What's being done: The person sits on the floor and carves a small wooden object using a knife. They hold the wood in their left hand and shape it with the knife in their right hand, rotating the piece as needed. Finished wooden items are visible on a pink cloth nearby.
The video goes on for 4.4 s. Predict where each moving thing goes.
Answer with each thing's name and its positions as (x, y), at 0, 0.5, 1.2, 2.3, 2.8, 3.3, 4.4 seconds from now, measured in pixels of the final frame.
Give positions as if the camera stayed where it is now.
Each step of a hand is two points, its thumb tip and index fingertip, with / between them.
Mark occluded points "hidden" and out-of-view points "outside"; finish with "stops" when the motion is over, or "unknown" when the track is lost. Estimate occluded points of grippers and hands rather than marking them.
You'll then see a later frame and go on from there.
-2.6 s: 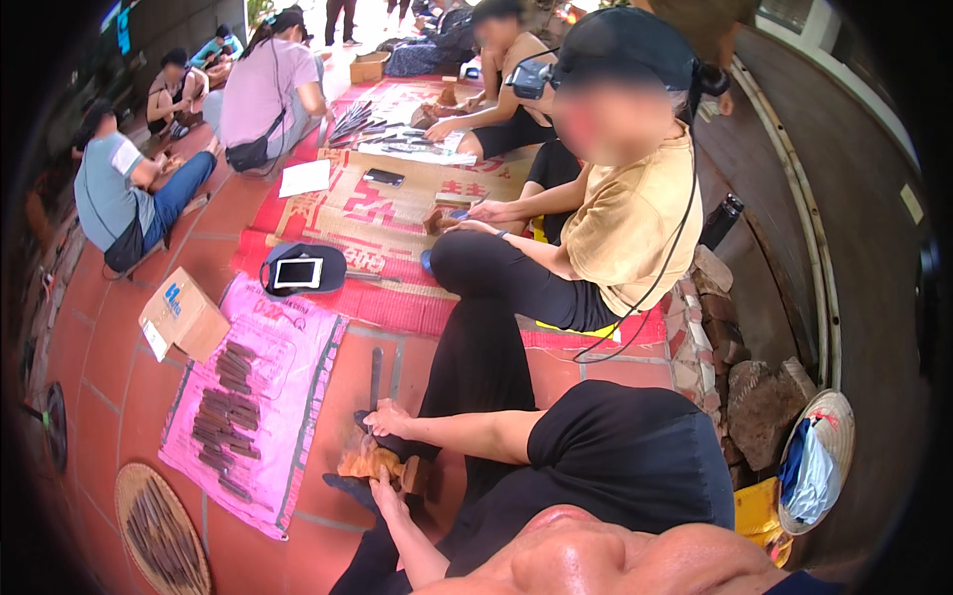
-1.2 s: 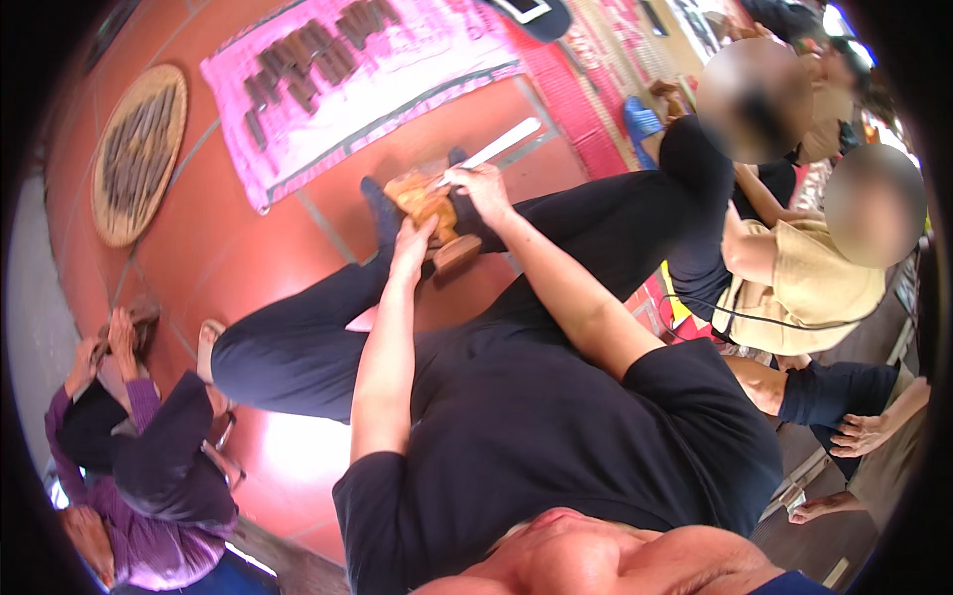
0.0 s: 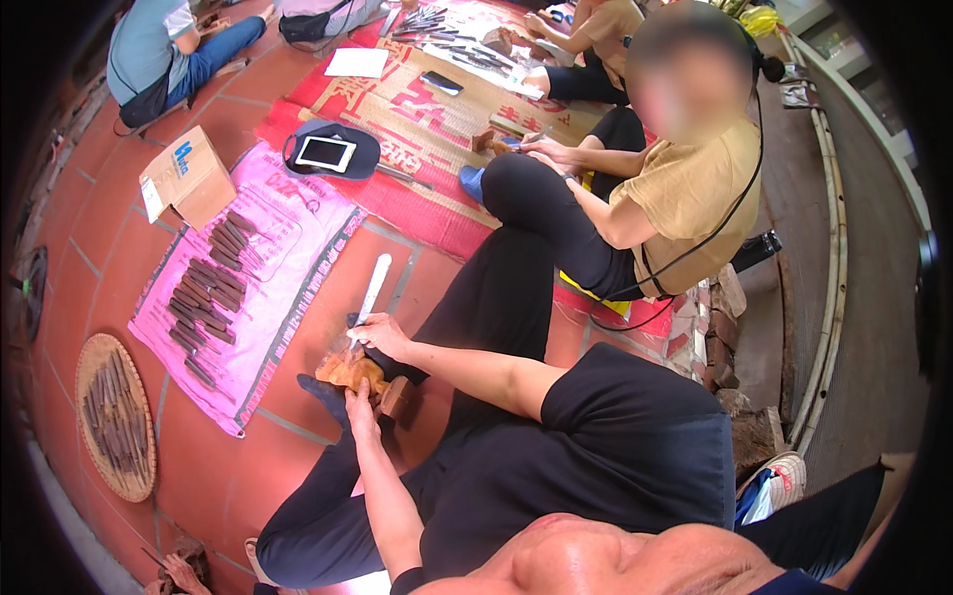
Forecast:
long flat steel carving knife: (369, 299) (370, 304) (376, 299) (378, 291) (383, 283) (370, 300) (373, 295)
left hand: (364, 380)/(359, 379) (365, 380)/(362, 381) (368, 377)/(363, 379) (372, 366)/(365, 371) (372, 367)/(363, 371) (374, 370)/(369, 370) (377, 378)/(335, 375)
right hand: (353, 332)/(355, 332) (354, 333)/(356, 334) (360, 329)/(361, 331) (361, 318)/(363, 313) (363, 312)/(365, 310) (360, 325)/(362, 322) (356, 325)/(363, 324)

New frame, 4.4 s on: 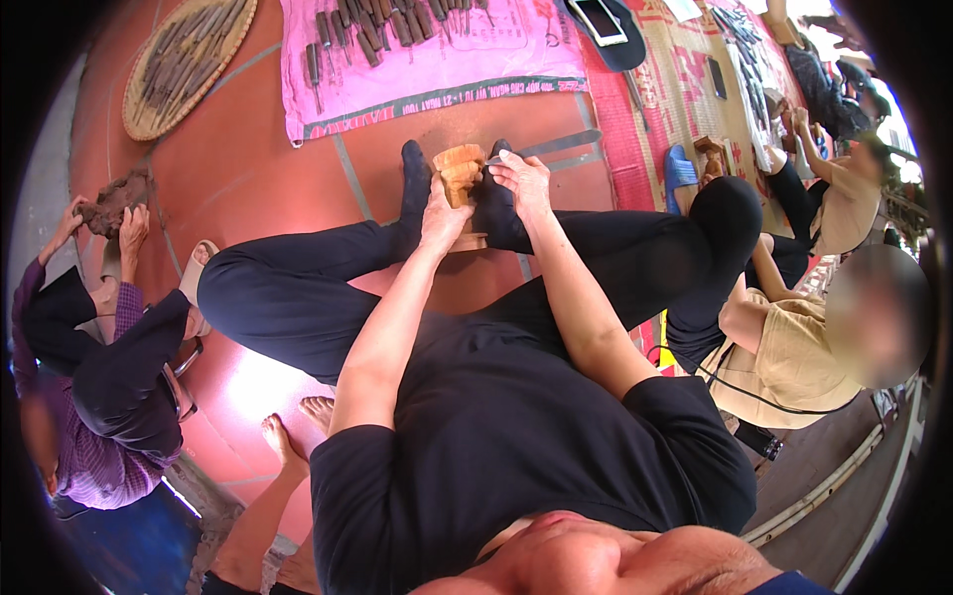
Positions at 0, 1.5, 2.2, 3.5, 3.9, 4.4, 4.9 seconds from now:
carved wooden figurine: (462, 184) (456, 189) (452, 160) (422, 164) (447, 179) stops
long flat steel carving knife: (543, 149) (541, 129) (528, 134) (552, 133) (543, 134) (550, 145) (526, 143)
left hand: (472, 208)/(437, 171) (443, 190)/(452, 192) (408, 167)/(402, 153) (424, 148)/(420, 140) (453, 169)/(442, 157) stops
right hand: (505, 154)/(510, 159) (501, 142)/(499, 141) (485, 152)/(484, 153) (508, 140)/(505, 139) (504, 152)/(503, 151) (508, 157)/(509, 161) (491, 170)/(491, 170)

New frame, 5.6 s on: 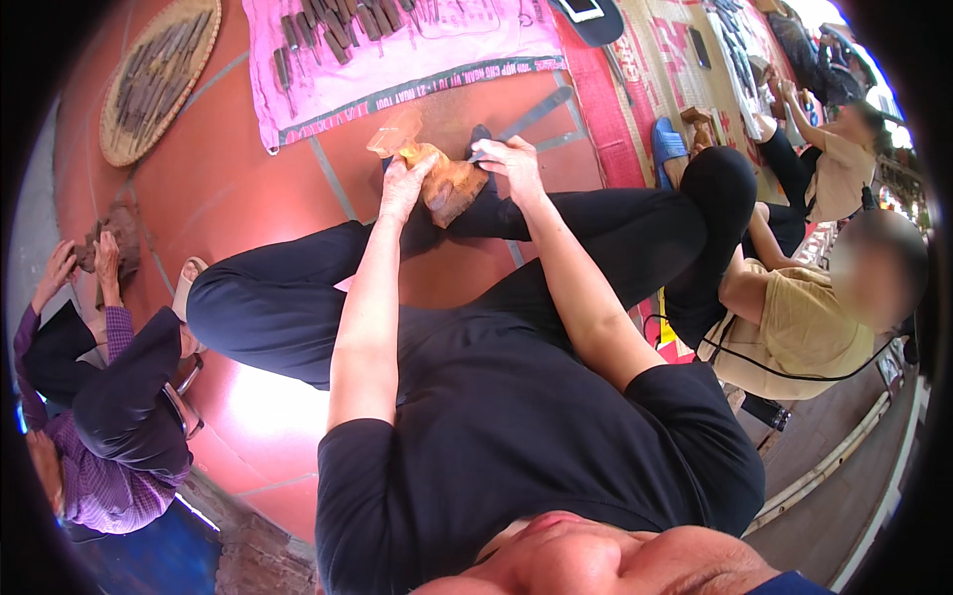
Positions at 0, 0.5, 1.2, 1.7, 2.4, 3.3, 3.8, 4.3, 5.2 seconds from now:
long flat steel carving knife: (521, 123) (487, 118) (514, 113) hidden (512, 125) (512, 127) (496, 123) (514, 118) (518, 44)
right hand: (487, 144)/(486, 142) (460, 159)/(461, 157) (484, 138)/(483, 137) unknown

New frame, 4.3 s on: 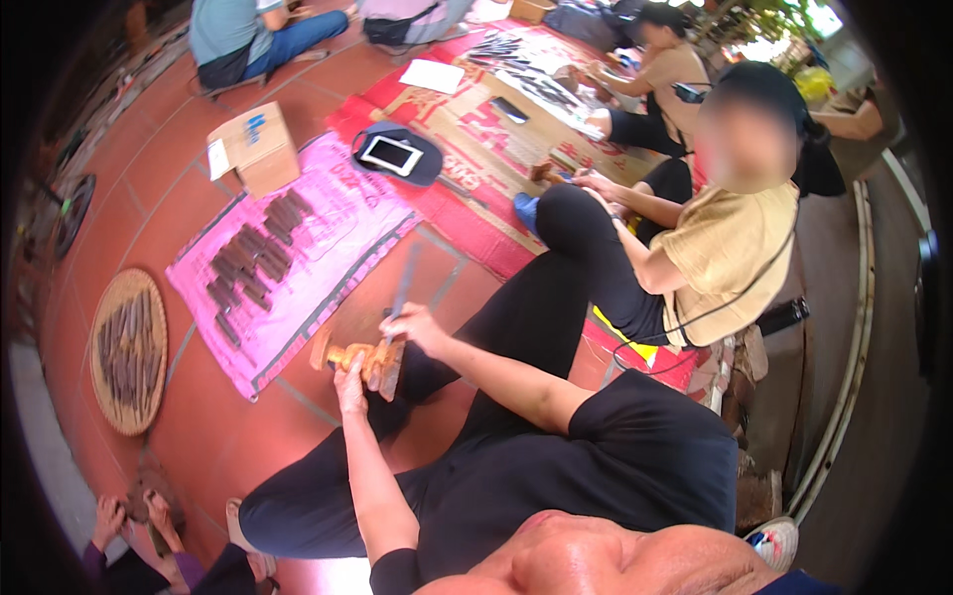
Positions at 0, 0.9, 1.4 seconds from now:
long flat steel carving knife: (402, 290) (356, 248) (421, 279)
right hand: (388, 328)/(387, 323) (336, 287)/(341, 283) (393, 310)/(397, 307)

